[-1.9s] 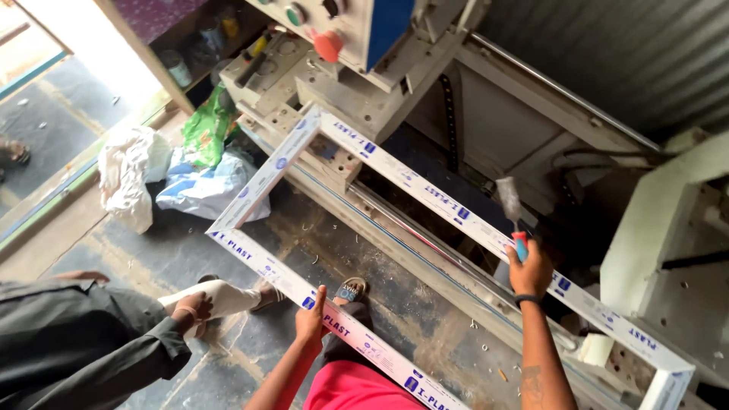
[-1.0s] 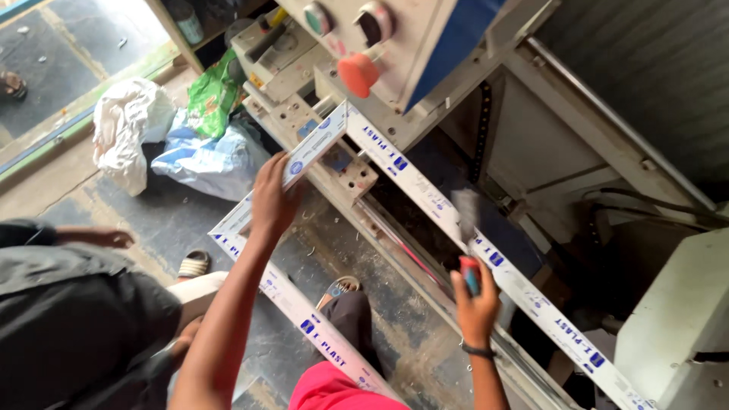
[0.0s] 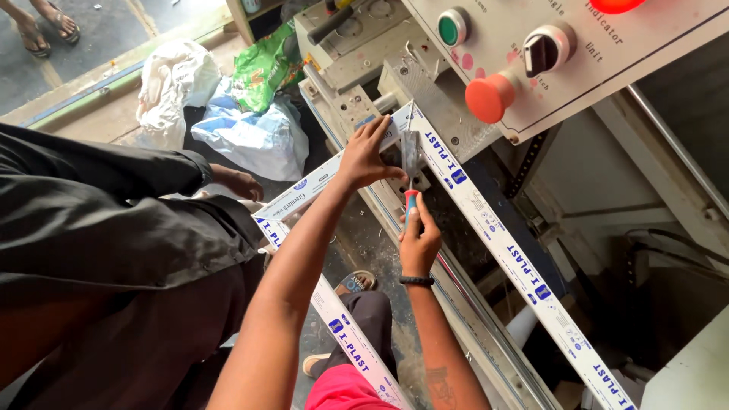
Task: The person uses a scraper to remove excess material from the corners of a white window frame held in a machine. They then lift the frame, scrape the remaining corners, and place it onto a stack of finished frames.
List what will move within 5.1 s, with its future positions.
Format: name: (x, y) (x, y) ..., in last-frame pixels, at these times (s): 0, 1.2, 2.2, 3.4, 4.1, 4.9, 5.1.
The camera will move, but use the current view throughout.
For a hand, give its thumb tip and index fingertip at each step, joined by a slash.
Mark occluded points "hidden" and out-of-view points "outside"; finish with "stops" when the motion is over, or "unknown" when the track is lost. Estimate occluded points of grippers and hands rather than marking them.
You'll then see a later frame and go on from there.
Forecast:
white window frame: (439, 319) (424, 305) (431, 356) (487, 370) (508, 382) (515, 364) (519, 363)
scraper with red and blue handle: (410, 182) (407, 159) outside outside outside outside outside
left hand: (402, 182)/(386, 116) (394, 138)/(382, 116) (425, 204)/(425, 186) (610, 340)/(584, 322) (655, 406)/(620, 373) (669, 404)/(632, 378) (670, 403)/(637, 379)
right hand: (413, 211)/(417, 194) (409, 189)/(412, 174) outside outside outside outside outside

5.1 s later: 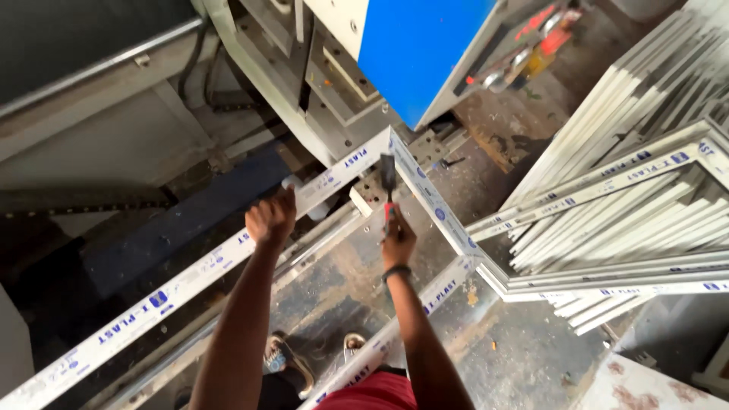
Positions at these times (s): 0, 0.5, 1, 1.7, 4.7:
white window frame: (268, 313) (260, 315) (255, 317) (286, 316) (361, 397)
scraper with red and blue handle: (390, 196) (391, 179) (394, 156) (475, 294) (522, 296)
left hand: (293, 187)/(282, 203) (293, 187)/(281, 207) (289, 187)/(283, 210) (276, 275)/(251, 249) outside
right hand: (394, 206)/(396, 195) (393, 196)/(394, 188) (397, 179)/(397, 171) (449, 315)/(453, 314) (528, 298)/(514, 255)

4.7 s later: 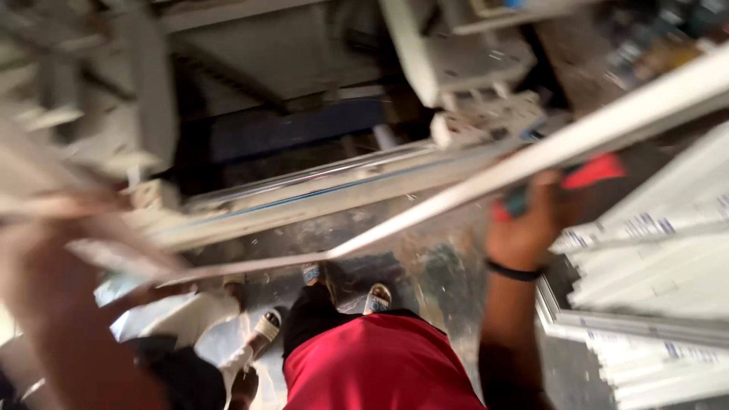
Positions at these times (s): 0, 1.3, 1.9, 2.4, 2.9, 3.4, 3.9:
white window frame: (353, 171) (302, 232) (283, 223) (280, 228) (273, 221) (248, 234) (246, 239)
scraper with red and blue handle: (552, 188) (270, 140) (229, 136) (240, 142) (238, 136) (217, 154) (140, 219)
left hand: (60, 218)/outside (256, 306)/(281, 304) (234, 308)/(267, 303) (233, 312)/(256, 311) (217, 311)/(223, 310) (132, 313)/(118, 321) (103, 237)/(87, 235)
right hand: (556, 181)/(564, 151) (280, 163)/(292, 152) (251, 154)/(256, 140) (251, 161)/(261, 149) (247, 155)/(257, 141) (221, 181)/(230, 164) (165, 222)/(159, 212)

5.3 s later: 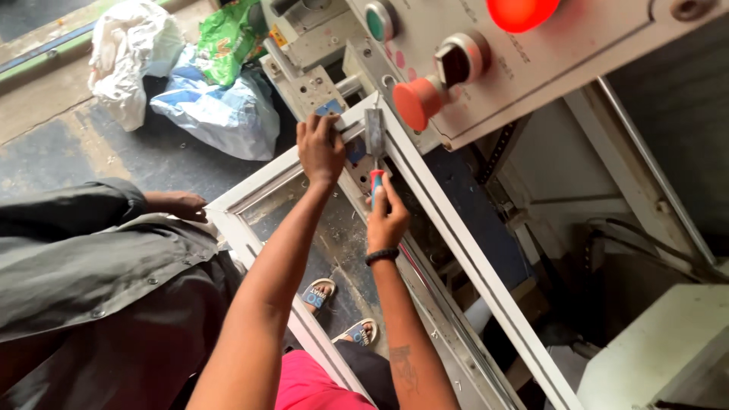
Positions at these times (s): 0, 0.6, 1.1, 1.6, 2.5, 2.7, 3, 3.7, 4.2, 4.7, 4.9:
white window frame: (393, 313) (394, 314) (393, 302) (389, 325) (475, 402) outside outside outside outside (517, 408) (514, 402)
scraper with red and blue handle: (376, 162) (378, 153) (373, 156) (402, 267) outside outside outside outside outside outside outside
left hand: (333, 131)/(335, 119) (335, 130)/(337, 117) (337, 127)/(339, 114) (352, 120)/(350, 110) unknown
right hand: (380, 189)/(385, 174) (383, 179)/(386, 164) (381, 179)/(382, 164) (413, 298)/(415, 278) outside outside outside outside outside outside outside

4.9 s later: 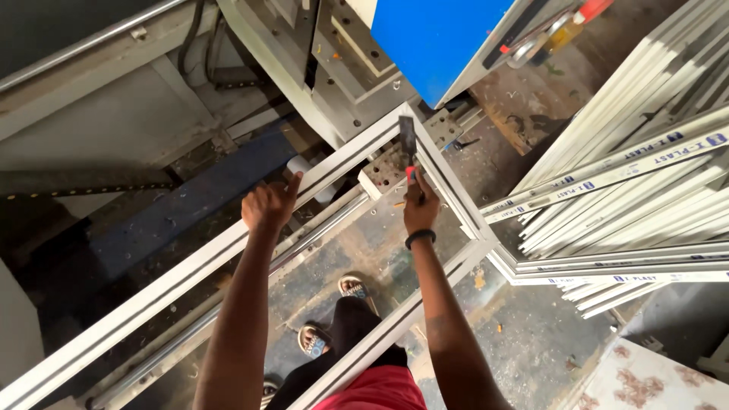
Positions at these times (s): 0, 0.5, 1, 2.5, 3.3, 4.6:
white window frame: (279, 302) (275, 300) (275, 300) (391, 338) (406, 402) outside
scraper with red and blue handle: (409, 161) (410, 163) (418, 232) (539, 178) (536, 153) (586, 224)
left hand: (301, 173)/(285, 202) (303, 172)/(286, 195) (311, 205)/(279, 199) (318, 403)/(309, 392) outside outside
right hand: (415, 184)/(417, 169) (415, 183)/(419, 169) (421, 254)/(427, 243) (543, 188)/(542, 185) (532, 168)/(531, 162) (541, 389)/(529, 393)

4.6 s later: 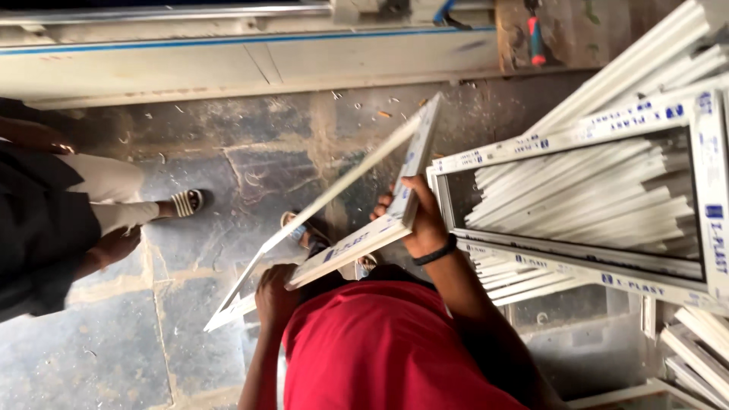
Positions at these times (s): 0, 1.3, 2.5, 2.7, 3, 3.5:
white window frame: (336, 222) (475, 205) (523, 188) (526, 181) (537, 173) (555, 191)
left hand: (294, 284)/(295, 265) (279, 374)/(270, 375) (281, 350)/(280, 351) (277, 331)/(277, 329) (269, 296)/(267, 293) (277, 306)/(275, 303)
right hand: (405, 182)/(394, 191) (523, 267)/(506, 236) (579, 224)/(601, 213) (580, 204)/(609, 193) (601, 194)/(632, 183) (509, 219)/(516, 209)

